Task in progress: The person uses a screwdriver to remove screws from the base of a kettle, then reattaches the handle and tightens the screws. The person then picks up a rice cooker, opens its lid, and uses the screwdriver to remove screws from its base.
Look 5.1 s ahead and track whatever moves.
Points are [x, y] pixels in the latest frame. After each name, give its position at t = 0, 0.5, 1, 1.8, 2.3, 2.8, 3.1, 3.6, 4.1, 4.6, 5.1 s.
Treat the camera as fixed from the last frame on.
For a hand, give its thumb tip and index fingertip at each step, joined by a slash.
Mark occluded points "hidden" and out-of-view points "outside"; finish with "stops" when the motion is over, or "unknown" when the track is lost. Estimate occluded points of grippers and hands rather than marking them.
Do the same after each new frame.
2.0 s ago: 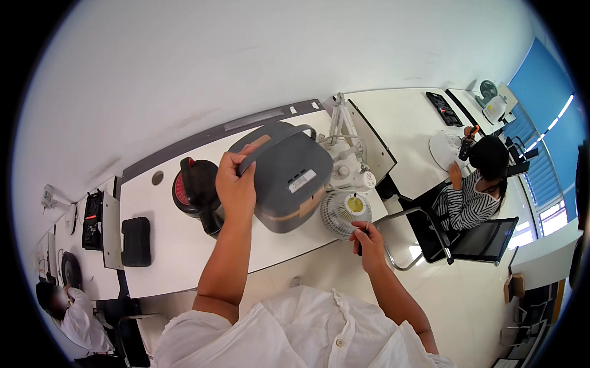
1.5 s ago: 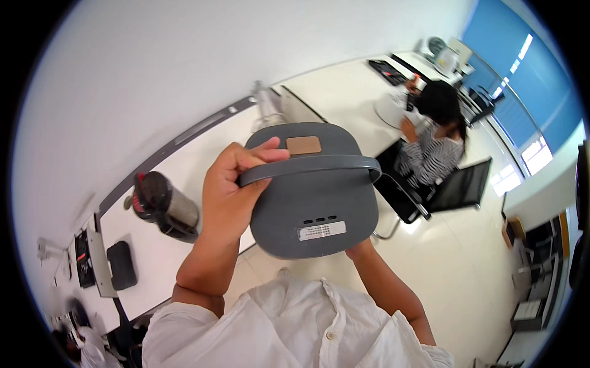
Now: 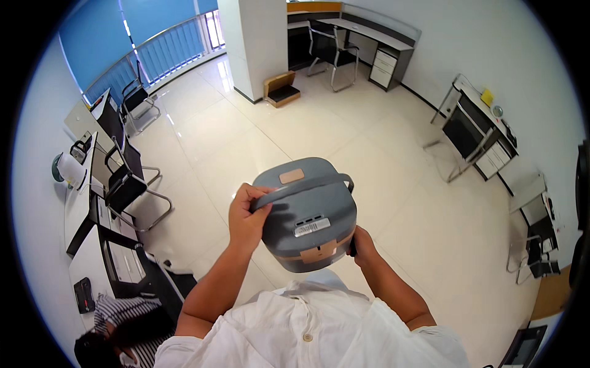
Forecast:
gray and copper rice cooker: [305, 214] [225, 117] [175, 96] [132, 89] [123, 89] [108, 97] [99, 101] [95, 108] stops
black-handled screwdriver: [353, 247] [263, 123] [198, 93] [147, 84] [134, 83] [118, 93] [117, 94] [110, 94] [122, 101] hidden hidden
left hand: [269, 201]/[264, 199] [194, 101]/[189, 98] [153, 88]/[149, 87] [119, 84]/[117, 82] [111, 85]/[110, 84] [99, 93]/[99, 92] [94, 102]/[93, 100] [92, 108]/[90, 108] [90, 111]/[88, 111] [118, 109]/[117, 112] [132, 115]/[133, 120]
right hand: [350, 222]/[343, 234] [252, 111]/[252, 118] [194, 87]/[193, 91] [145, 81]/[145, 84] [132, 81]/[132, 84] [115, 93]/[115, 96] [116, 95]/[117, 97] [109, 95]/[110, 97] [121, 101]/[123, 101] [125, 110]/[127, 108] [123, 114]/[125, 113]

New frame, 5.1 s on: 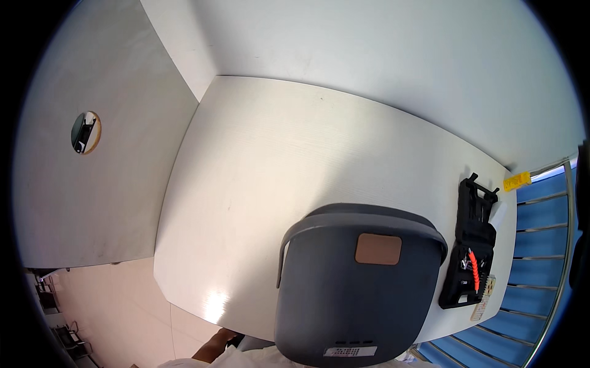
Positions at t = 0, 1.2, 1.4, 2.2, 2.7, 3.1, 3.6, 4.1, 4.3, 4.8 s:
gray and copper rice cooker: [358, 287] [358, 287] [358, 287] [358, 287] [358, 287] [350, 268] [340, 264] [355, 228] [363, 224] [379, 232]
black-handled screwdriver: hidden hidden hidden hidden hidden [420, 270] [411, 270] [403, 269] [428, 255] [414, 259]
right hand: [353, 309]/[352, 314] outside unknown

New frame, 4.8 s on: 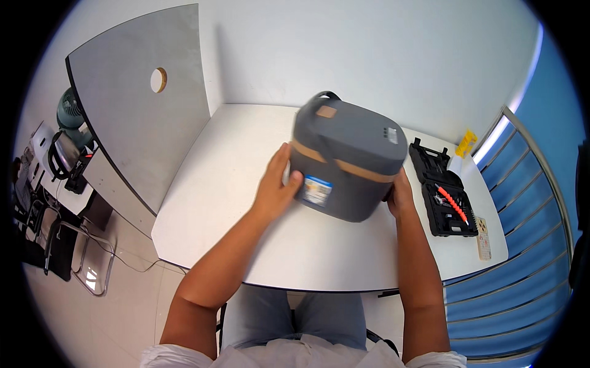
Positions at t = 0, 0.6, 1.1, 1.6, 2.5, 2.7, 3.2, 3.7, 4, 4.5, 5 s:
gray and copper rice cooker: [347, 159] [371, 175] [359, 157] [328, 142] [324, 150] [311, 147] [304, 152] [319, 145] [323, 141] [329, 137] [330, 137]
black-handled screwdriver: [388, 194] hidden hidden [391, 178] [396, 178] [388, 186] [377, 194] [374, 189] [372, 184] stops
left hand: [301, 172]/[291, 145] [355, 246]/[356, 197] [352, 221]/[313, 146] [278, 147]/[273, 132] [259, 133]/[276, 125] [246, 131]/[266, 130] [239, 131]/[261, 130] [252, 134]/[270, 125] [268, 138]/[267, 122] [276, 142]/[275, 135] [290, 150]/[277, 135]
right hand: [393, 168]/[387, 160] [400, 166]/[391, 155] [409, 162]/[393, 157] [400, 164]/[377, 158] [411, 173]/[384, 144] [400, 186]/[374, 148] [371, 202]/[363, 161] [348, 202]/[380, 144] [351, 196]/[382, 147] [356, 191]/[386, 145] [358, 192]/[384, 147]

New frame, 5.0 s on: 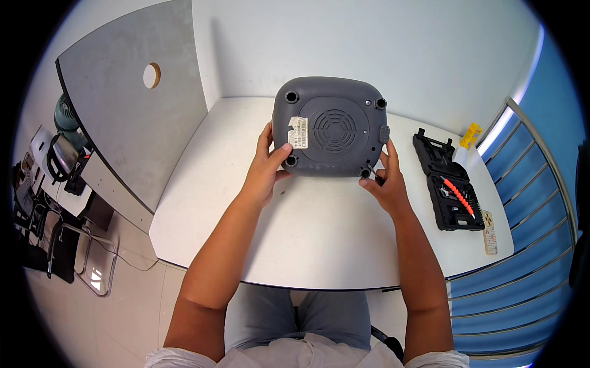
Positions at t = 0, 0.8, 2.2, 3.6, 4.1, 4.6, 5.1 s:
gray and copper rice cooker: [330, 127] [320, 133] [322, 134] [315, 137] [310, 136] [297, 139] [320, 138]
black-handled screwdriver: [377, 177] [376, 186] [375, 187] [368, 170] [367, 173] [365, 164] [377, 183]
left hand: [288, 142]/[275, 127] [292, 152]/[264, 128] [289, 154]/[268, 128] unknown
right hand: [360, 185]/[387, 137] [374, 171]/[373, 144] [373, 172]/[374, 144] [358, 170]/[368, 149] [354, 170]/[364, 148] [377, 160]/[371, 150] [372, 159]/[361, 154]

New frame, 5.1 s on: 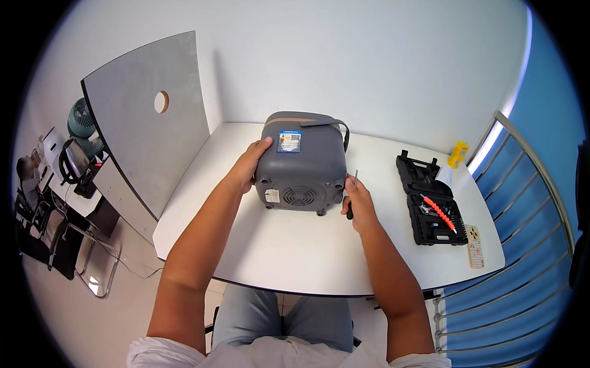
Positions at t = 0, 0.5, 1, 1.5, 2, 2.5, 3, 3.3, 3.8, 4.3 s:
gray and copper rice cooker: [301, 162] [287, 167] [271, 169] [271, 169] [270, 168] [308, 167] [312, 170] [310, 170] [306, 174] [301, 179]
black-handled screwdriver: [352, 201] [346, 203] [340, 207] [345, 186] [342, 167] [376, 157] [374, 172] [334, 168] [308, 175] hidden
left hand: [266, 139]/[267, 145] [248, 179]/[244, 146] [213, 167]/[233, 155] [204, 169]/[222, 149] [220, 168]/[226, 146] [277, 192]/[254, 162] [274, 188]/[259, 166] [262, 176]/[259, 162] [272, 184]/[269, 168] [291, 210]/[267, 165]
right hand: [347, 179]/[339, 175] [338, 196]/[335, 176] [340, 187]/[329, 178] [329, 186]/[331, 156] [318, 167]/[329, 139] [376, 132]/[367, 133] [371, 142]/[371, 138] [311, 163]/[318, 145] [292, 186]/[294, 151] [299, 168]/[304, 130]

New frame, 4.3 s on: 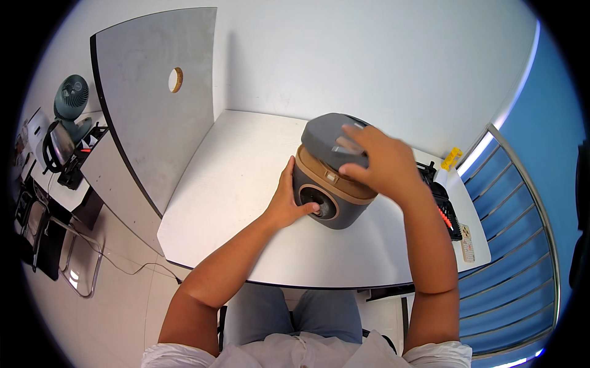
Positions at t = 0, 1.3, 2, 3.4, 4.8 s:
gray and copper rice cooker: [336, 177] [342, 174] [342, 173] [346, 171] [348, 171]
black-handled screwdriver: hidden [421, 83] [425, 83] [398, 161] [370, 220]
left hand: [318, 206]/[290, 159] [317, 207]/[288, 159] [317, 208]/[288, 160] [315, 207]/[286, 159] [334, 198]/[323, 156]
right hand: [346, 168]/[350, 130] [408, 81]/[412, 78] [415, 77]/[417, 77] [379, 152]/[391, 127] [362, 206]/[367, 185]

